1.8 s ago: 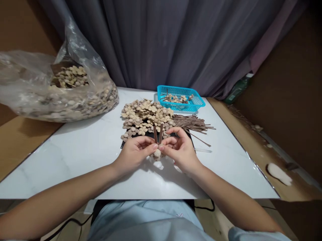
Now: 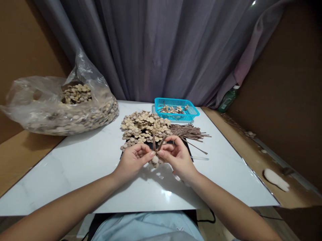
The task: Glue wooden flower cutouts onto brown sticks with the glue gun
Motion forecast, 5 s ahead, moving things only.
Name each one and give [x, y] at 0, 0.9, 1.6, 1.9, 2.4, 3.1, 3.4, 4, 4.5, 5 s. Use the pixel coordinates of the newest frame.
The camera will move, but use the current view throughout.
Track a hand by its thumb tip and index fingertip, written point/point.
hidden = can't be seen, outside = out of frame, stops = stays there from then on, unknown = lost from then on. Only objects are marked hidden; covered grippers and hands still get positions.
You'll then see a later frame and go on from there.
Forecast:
beige flower cutout with brown stems: [155, 159] [159, 150] [157, 152] [156, 151] [156, 154] [158, 150] [159, 150] [159, 151] [159, 156] [157, 158]
left hand: [156, 153]/[150, 156] [144, 142]/[151, 142] [154, 154]/[151, 147] [156, 157]/[153, 149] [158, 162]/[153, 151] [154, 155]/[150, 146] [155, 158]/[149, 148] [155, 156]/[148, 147] [156, 160]/[150, 147] [158, 162]/[152, 148]
right hand: [160, 152]/[166, 142] [168, 156]/[166, 160] [162, 153]/[162, 144] [160, 154]/[162, 147] [157, 157]/[160, 149] [162, 151]/[163, 146] [157, 157]/[162, 145] [157, 158]/[162, 143] [159, 157]/[161, 155] [156, 159]/[162, 159]

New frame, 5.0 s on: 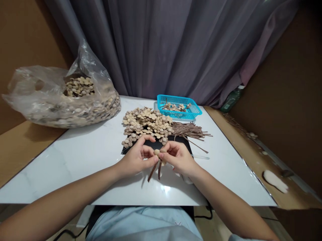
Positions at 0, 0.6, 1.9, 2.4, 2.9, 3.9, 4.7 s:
beige flower cutout with brown stems: [159, 154] [159, 147] [161, 164] [161, 164] [158, 164] [159, 159] [181, 96]
left hand: [160, 158]/[154, 144] [156, 151]/[151, 151] [160, 159]/[159, 162] [158, 160]/[156, 164] [158, 159]/[155, 162] [158, 157]/[157, 159] [143, 133]/[146, 137]
right hand: [158, 155]/[164, 156] [171, 149]/[168, 144] [162, 157]/[166, 162] [163, 156]/[167, 162] [161, 157]/[166, 163] [162, 153]/[167, 160] [187, 96]/[182, 105]

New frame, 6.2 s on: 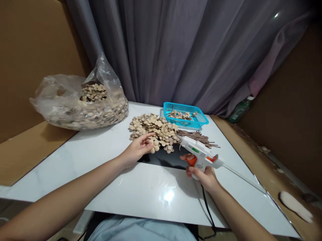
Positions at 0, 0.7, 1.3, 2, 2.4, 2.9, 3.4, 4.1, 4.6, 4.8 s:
white hot glue gun: [200, 155] [185, 170] [185, 170] [185, 170] [184, 171] [184, 170] [186, 169] stops
beige flower cutout: [154, 144] [157, 149] [157, 150] [157, 150] [157, 149] [157, 149] [158, 151] [157, 147] stops
left hand: [157, 144]/[156, 135] [157, 146]/[157, 147] [158, 147]/[158, 149] [158, 147]/[158, 148] [157, 146]/[158, 148] [157, 146]/[158, 147] [158, 148]/[159, 148] [156, 143]/[156, 144] [156, 144]/[156, 145] [157, 146]/[157, 147]
right hand: [190, 166]/[188, 160] [178, 179]/[174, 179] [178, 177]/[174, 179] [177, 178]/[176, 183] [177, 179]/[176, 184] [178, 179]/[177, 184] [179, 176]/[178, 182] stops

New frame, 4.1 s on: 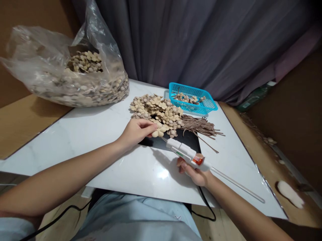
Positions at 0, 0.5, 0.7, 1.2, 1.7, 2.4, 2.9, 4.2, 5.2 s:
white hot glue gun: [190, 155] [189, 154] [189, 154] [189, 154] [197, 150] [189, 153] [195, 166] stops
beige flower cutout: [159, 130] [159, 131] [159, 132] [160, 134] [162, 135] [159, 124] [159, 121] [162, 128] [169, 149]
thin brown stick: [207, 144] [207, 144] [207, 144] [207, 144] [207, 144] [207, 144] hidden [184, 137] [167, 140]
left hand: [159, 126]/[159, 127] [160, 127]/[159, 128] [160, 129]/[160, 130] [161, 130]/[161, 132] [162, 132]/[162, 134] [159, 123]/[157, 122] [159, 123]/[155, 122] [160, 130]/[159, 129] [164, 150]/[166, 149]
right hand: [181, 162]/[180, 168] [181, 162]/[179, 167] [181, 161]/[179, 167] [183, 162]/[179, 167] [192, 157]/[180, 155] [182, 149]/[197, 165] [200, 139]/[199, 140] [184, 122]/[183, 122] [166, 131]/[166, 136]

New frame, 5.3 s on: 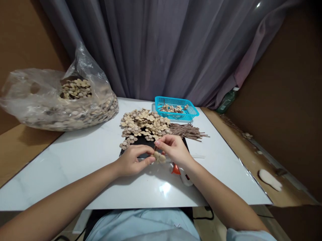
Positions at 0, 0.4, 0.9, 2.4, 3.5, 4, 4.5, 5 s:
beige flower cutout: [159, 157] [159, 158] [160, 163] [157, 172] [157, 171] [157, 170] [157, 153] [152, 143]
thin brown stick: [155, 149] [156, 150] [157, 152] [158, 151] [156, 152] [156, 153] [164, 137] [164, 151]
left hand: [154, 159]/[156, 158] [154, 160]/[156, 159] [154, 164]/[156, 164] [155, 171]/[156, 173] [153, 170]/[156, 171] [154, 170]/[157, 171] [154, 154]/[155, 155] [151, 143]/[151, 141]
right hand: [154, 141]/[156, 146] [155, 144]/[157, 148] [156, 144]/[159, 149] [160, 145]/[165, 151] [159, 143]/[160, 149] [158, 147]/[162, 152] [173, 130]/[176, 135] [171, 145]/[171, 150]

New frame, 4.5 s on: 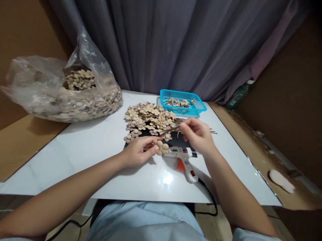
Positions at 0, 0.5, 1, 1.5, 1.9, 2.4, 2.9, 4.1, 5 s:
beige flower cutout: [162, 147] [157, 137] [158, 137] [159, 138] [159, 138] [159, 139] [159, 143] [159, 142] [158, 148]
thin brown stick: [170, 131] [170, 146] [160, 150] [158, 151] [155, 152] [154, 154] [155, 154] [156, 154] [150, 159]
left hand: [159, 148]/[159, 150] [156, 137]/[155, 135] [155, 139]/[156, 135] [155, 140]/[156, 136] [155, 141]/[158, 138] [156, 142]/[159, 139] [156, 142]/[158, 140] [158, 144]/[159, 136] [155, 149]/[159, 136]
right hand: [180, 124]/[182, 130] [178, 140]/[177, 145] [163, 148]/[161, 149] [162, 147]/[160, 149] [162, 147]/[161, 149] [161, 145]/[164, 145] [164, 144]/[170, 141] [166, 139]/[165, 134] [170, 131]/[169, 136]

